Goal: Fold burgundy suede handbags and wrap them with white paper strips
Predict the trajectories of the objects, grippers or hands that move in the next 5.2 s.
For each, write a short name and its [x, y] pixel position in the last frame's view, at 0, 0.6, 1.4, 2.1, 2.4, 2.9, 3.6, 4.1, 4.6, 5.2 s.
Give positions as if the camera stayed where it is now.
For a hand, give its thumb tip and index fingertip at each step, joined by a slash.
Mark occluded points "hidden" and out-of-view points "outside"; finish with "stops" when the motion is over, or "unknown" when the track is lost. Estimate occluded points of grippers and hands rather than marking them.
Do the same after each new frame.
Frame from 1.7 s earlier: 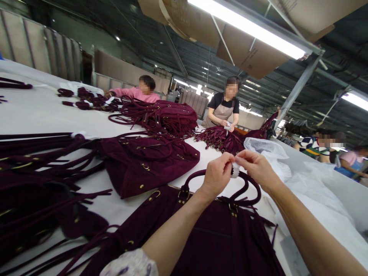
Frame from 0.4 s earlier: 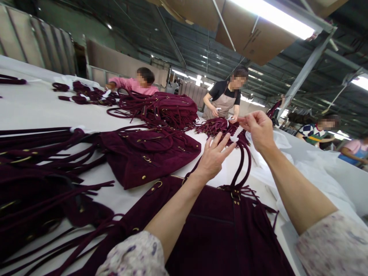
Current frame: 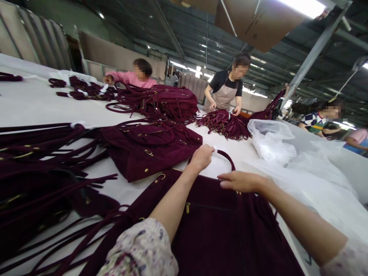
burgundy suede handbag: [216, 228] outside outside outside outside outside [229, 248] [226, 246] [229, 248] [222, 240]
small white handle wrap: [215, 150] [240, 176] stops
left hand: [210, 154]/[214, 153] [200, 187]/[197, 181] [132, 261]/[152, 231] outside unknown
right hand: [222, 186]/[217, 178] [254, 201]/[249, 192] outside outside outside outside outside outside outside outside

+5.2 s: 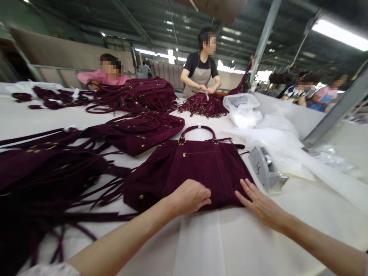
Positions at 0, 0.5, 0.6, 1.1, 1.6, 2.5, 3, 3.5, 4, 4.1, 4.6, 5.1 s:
burgundy suede handbag: [195, 172] [188, 172] [187, 172] [191, 174] [202, 180] [205, 182] [203, 182] [204, 184] [205, 179] [200, 174] [202, 163] [198, 164]
left hand: [208, 204]/[200, 205] [214, 207]/[231, 194] [217, 208]/[232, 195] [223, 217]/[232, 202] [211, 233]/[217, 228] [135, 210]/[131, 191] [135, 217]/[142, 211] [146, 212]/[133, 218] [175, 191]/[180, 181] [173, 186]/[178, 179] [238, 173]/[245, 164] [244, 188]/[246, 180]
right hand: [254, 203]/[235, 193] [243, 197]/[228, 185] [232, 161]/[224, 148] [234, 194]/[229, 181] [195, 200]/[190, 185] [190, 215]/[180, 199] [189, 222]/[178, 206] [190, 218]/[176, 211] [187, 217]/[174, 209] [184, 213]/[174, 204] [182, 203]/[177, 201] unknown

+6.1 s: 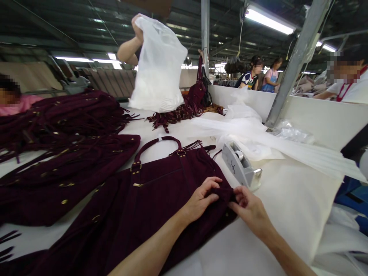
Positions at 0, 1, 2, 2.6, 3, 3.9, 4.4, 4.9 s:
burgundy suede handbag: [161, 203] [158, 207] [157, 206] [160, 201] [156, 207] [155, 208] [155, 209] [157, 220]
left hand: [220, 197]/[220, 193] [221, 207]/[224, 183] [214, 206]/[230, 195] [216, 194]/[219, 180] [223, 206]/[233, 195] [223, 217]/[231, 213] [225, 220]/[236, 210] [229, 232]/[235, 227]
right hand: [230, 203]/[232, 195] [238, 208]/[233, 201] [236, 217]/[224, 206] [240, 214]/[226, 207] [240, 211]/[236, 209] [227, 202]/[236, 204] [230, 202]/[235, 215] [213, 213]/[209, 187]

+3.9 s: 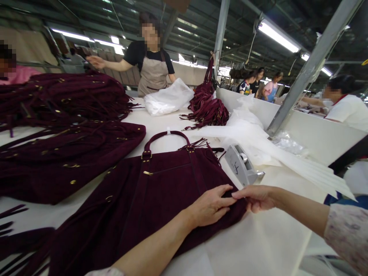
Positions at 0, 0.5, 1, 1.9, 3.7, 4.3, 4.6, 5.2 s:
burgundy suede handbag: [164, 195] [163, 197] [164, 208] [178, 210] [156, 217] [164, 209] stops
wide white paper strip: [193, 262] [193, 262] hidden hidden [160, 176] [156, 140] [157, 152] [159, 144]
left hand: [229, 209]/[237, 207] [231, 213]/[241, 205] [232, 225]/[237, 221] [172, 195]/[171, 179] [209, 226]/[205, 207] [205, 216]/[206, 207] unknown
right hand: [232, 197]/[240, 200] [234, 198]/[237, 210] [221, 205]/[220, 180] [209, 219]/[204, 200] [177, 175]/[178, 173] [166, 143]/[167, 136] [172, 159]/[173, 151] [168, 147]/[170, 149]

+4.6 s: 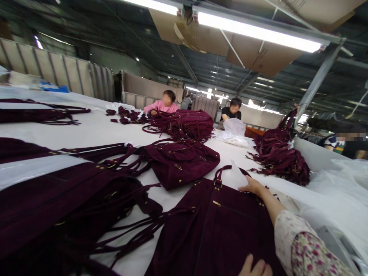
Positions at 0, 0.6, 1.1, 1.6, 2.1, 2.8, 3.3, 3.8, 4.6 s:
burgundy suede handbag: [227, 238] [226, 238] [225, 237] [244, 251] [255, 267] outside outside [260, 270] [250, 264]
wide white paper strip: [236, 176] [237, 170] [242, 163] [243, 231] [253, 261] outside outside outside [248, 264]
right hand: [242, 189]/[245, 182] [240, 175]/[241, 178] [238, 174]/[239, 174] [262, 272]/[246, 245] outside outside outside outside outside

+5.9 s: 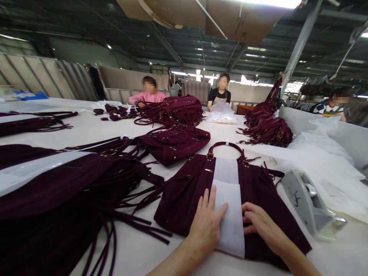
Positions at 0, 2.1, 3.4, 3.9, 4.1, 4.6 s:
burgundy suede handbag: [228, 201] [227, 202] [217, 192] [217, 191] [216, 191] [221, 199]
wide white paper strip: [229, 203] [226, 204] [224, 192] [226, 192] [224, 193] [225, 198]
piece of clear tape: hidden hidden hidden [332, 194] [332, 225] [256, 192]
left hand: [214, 224]/[228, 205] [210, 206]/[215, 208] [220, 198]/[226, 191] [222, 197]/[227, 192] [225, 198]/[234, 188] [228, 206]/[234, 196]
right hand: [245, 213]/[240, 216] [236, 211]/[237, 191] unknown

